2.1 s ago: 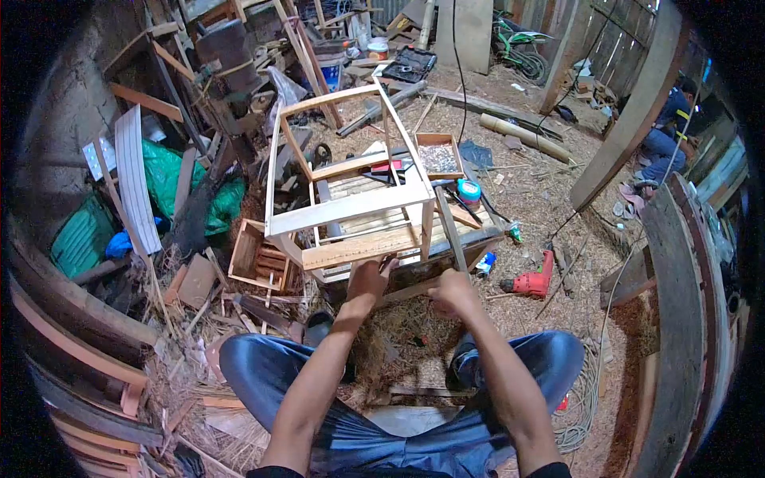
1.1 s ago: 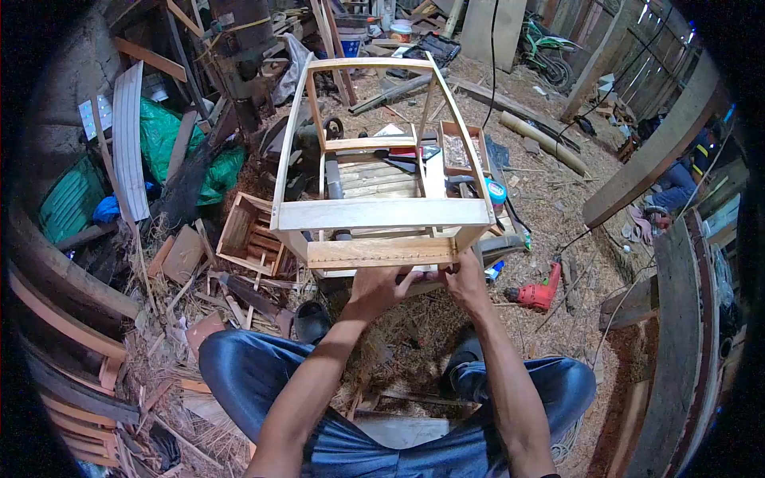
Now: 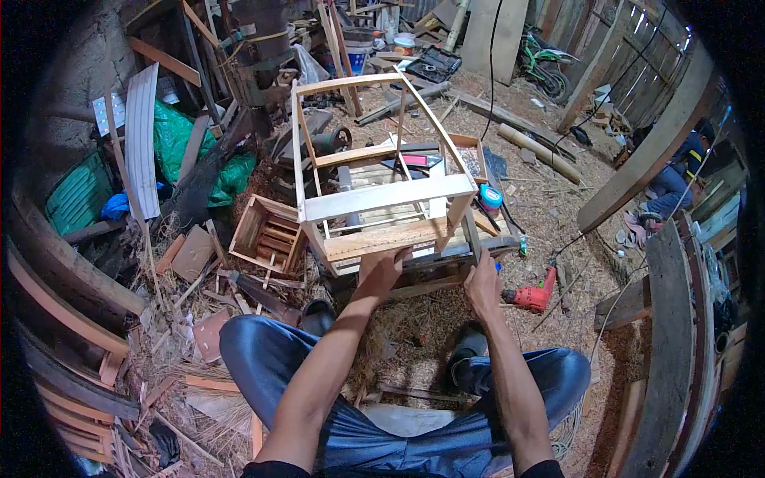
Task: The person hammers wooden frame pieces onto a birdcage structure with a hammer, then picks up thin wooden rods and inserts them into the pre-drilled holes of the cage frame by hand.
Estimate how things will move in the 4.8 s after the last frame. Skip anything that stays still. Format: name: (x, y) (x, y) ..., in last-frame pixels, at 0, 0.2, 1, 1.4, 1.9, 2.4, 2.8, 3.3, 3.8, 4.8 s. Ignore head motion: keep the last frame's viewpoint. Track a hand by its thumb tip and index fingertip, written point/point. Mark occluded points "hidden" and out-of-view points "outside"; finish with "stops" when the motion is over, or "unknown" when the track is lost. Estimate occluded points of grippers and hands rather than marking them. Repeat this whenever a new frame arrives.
wooden birdcage frame: (380, 179) (383, 181) (383, 181) (388, 179) (390, 176) (390, 177) (384, 176) (371, 174) (376, 173) (410, 164)
hammer with wooden handle: (472, 233) (481, 226) (454, 290) (444, 275) (447, 277) (448, 277) (483, 266) (481, 260) (469, 218) (473, 227)
left hand: (410, 249)/(409, 237) (409, 251)/(411, 241) (417, 247)/(417, 240) (416, 249)/(416, 243) (416, 248)/(414, 242) (417, 248)/(414, 243) (424, 243)/(417, 236) (434, 237)/(414, 234) (422, 247)/(418, 234) (364, 244)/(357, 229)
right hand: (470, 264)/(483, 245) (480, 254)/(490, 248) (439, 318)/(453, 296) (440, 302)/(450, 284) (436, 305)/(449, 281) (441, 298)/(451, 281) (473, 288)/(482, 279) (477, 282)/(486, 270) (473, 239)/(478, 213) (481, 223)/(479, 210)

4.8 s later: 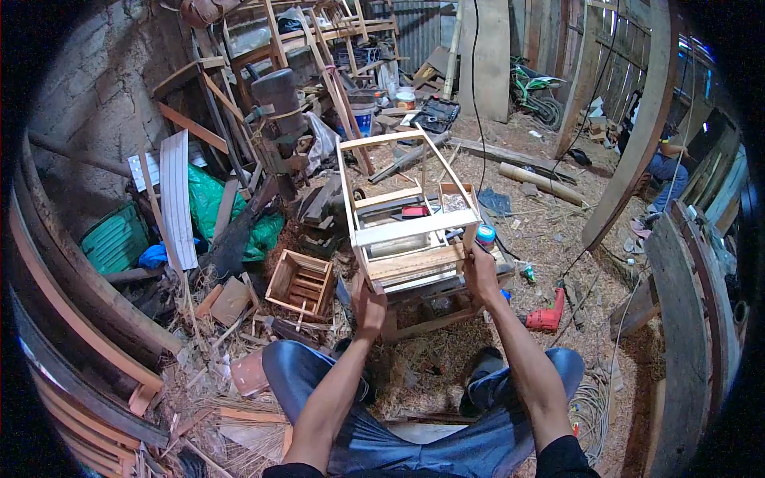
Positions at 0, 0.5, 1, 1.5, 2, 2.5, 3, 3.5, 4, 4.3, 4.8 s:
wooden birdcage frame: (408, 215) (396, 219) stops
hammer with wooden handle: (467, 259) (470, 263) (480, 302) (386, 318) (391, 313) (391, 311) (387, 313) (380, 315) (414, 321) (492, 298) (476, 246)
left hand: (377, 281)/(371, 269) (370, 287)/(363, 273) (368, 296)/(368, 278) (364, 296)/(366, 279) (366, 296)/(365, 281) (369, 295)/(368, 281) (367, 298)/(367, 282) (367, 298)/(368, 283) (371, 296)/(369, 284) (410, 315)/(400, 310) (440, 254)/(428, 239)
right hand: (468, 254)/(465, 243) (479, 284)/(483, 264) (494, 331)/(498, 332) (398, 350)/(407, 347) (399, 345)/(407, 348) (405, 349)/(411, 343) (400, 346)/(406, 338) (393, 346)/(401, 335) (429, 349)/(435, 348) (504, 324)/(506, 328) (485, 267)/(488, 253)

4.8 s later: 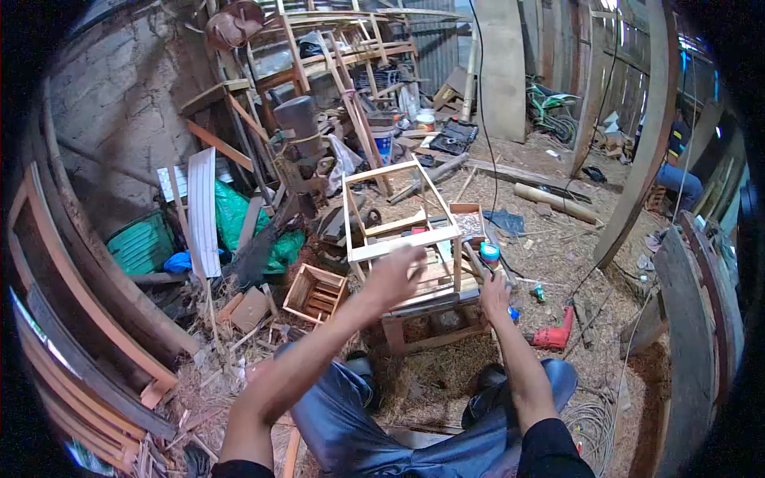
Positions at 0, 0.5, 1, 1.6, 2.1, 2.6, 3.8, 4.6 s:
wooden birdcage frame: (400, 237) (383, 215) (275, 212) (225, 305) (241, 336) (257, 344) stops
hammer with wooden handle: (476, 263) (490, 284) stops
short orange wooden plank: (261, 416) (261, 416) (261, 416) (261, 416) (261, 416) (261, 416) (255, 438) (260, 454)
left hand: (431, 268)/(422, 254) (371, 193)/(359, 189) (223, 171)/(228, 184) (178, 301)/(182, 306) (208, 349)/(203, 345) (224, 361)/(211, 348) (265, 435)/(264, 429) (256, 432)/(253, 433)
right hand: (486, 284)/(490, 270) (427, 277)/(445, 265) (335, 171)/(327, 184) (247, 266)/(252, 269) (249, 308)/(250, 297) (256, 322)/(258, 295) (270, 422)/(265, 418) (259, 416)/(255, 413)

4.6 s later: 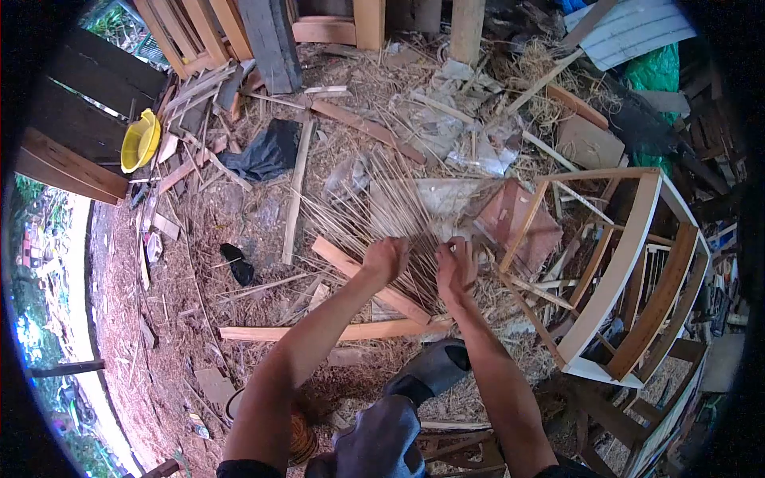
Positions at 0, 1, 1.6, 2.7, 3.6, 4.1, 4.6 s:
wooden birdcage frame: (607, 275) (607, 275) (607, 275) (607, 275) (622, 272) stops
thin wooden rod: (440, 239) hidden hidden (648, 458) (661, 423) stops

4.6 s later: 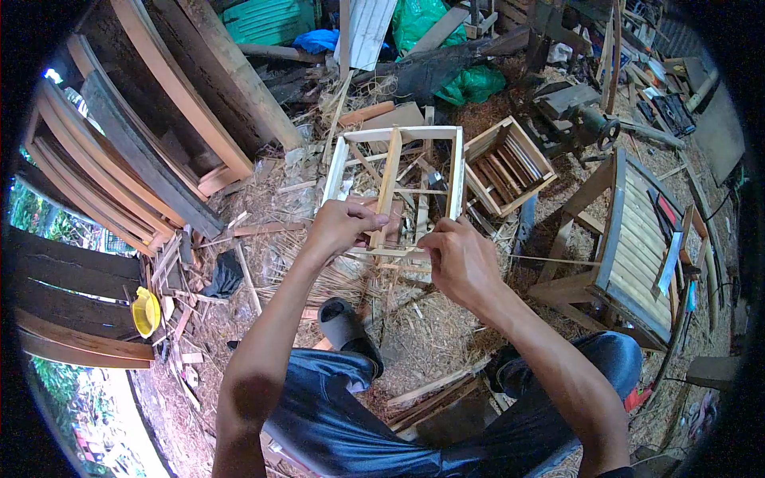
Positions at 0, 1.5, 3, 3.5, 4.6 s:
wooden birdcage frame: (394, 197) (388, 203) (385, 204) (392, 206) (374, 208)
thin wooden rod: (512, 256) (503, 243) (480, 259) (486, 272) (481, 272)
left hand: (386, 219)/(375, 224) (378, 259)/(379, 234) (370, 268)/(373, 255) (379, 272)/(383, 258) (365, 255)/(367, 242)
right hand: (438, 248)/(429, 242) (420, 250)/(403, 237) (410, 256)/(396, 246) (406, 262)/(394, 248) (399, 258)/(405, 252)

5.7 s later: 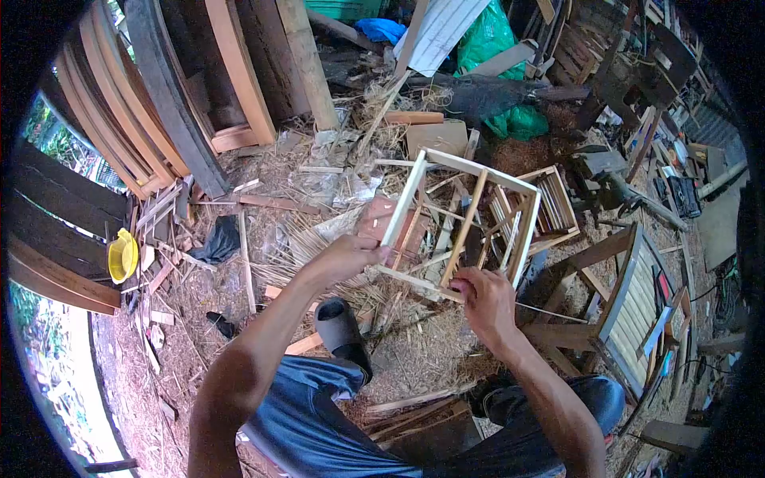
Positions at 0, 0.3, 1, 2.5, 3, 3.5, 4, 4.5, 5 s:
wooden birdcage frame: (459, 233) (455, 230) (463, 236) (465, 242) (471, 245) (460, 230) (452, 218) (441, 218) (464, 232)
thin wooden rod: (521, 305) (531, 314) (509, 306) (474, 301) (479, 308) (554, 318) (550, 308) (519, 304) (495, 291)
left hand: (387, 247)/(386, 259) (385, 242)/(387, 250) (390, 246)/(389, 245) (395, 254)/(394, 251) (402, 258)/(399, 252) (386, 239)/(386, 234) (375, 224)/(379, 226) (365, 226)/(370, 227) (390, 244)/(393, 242)
right hand: (457, 280)/(459, 276) (463, 286)/(464, 280) (441, 271)/(443, 265) (417, 284)/(415, 269) (426, 291)/(420, 275) (501, 290)/(489, 274) (504, 282)/(494, 258) (477, 295)/(450, 271) (427, 264)/(423, 245)

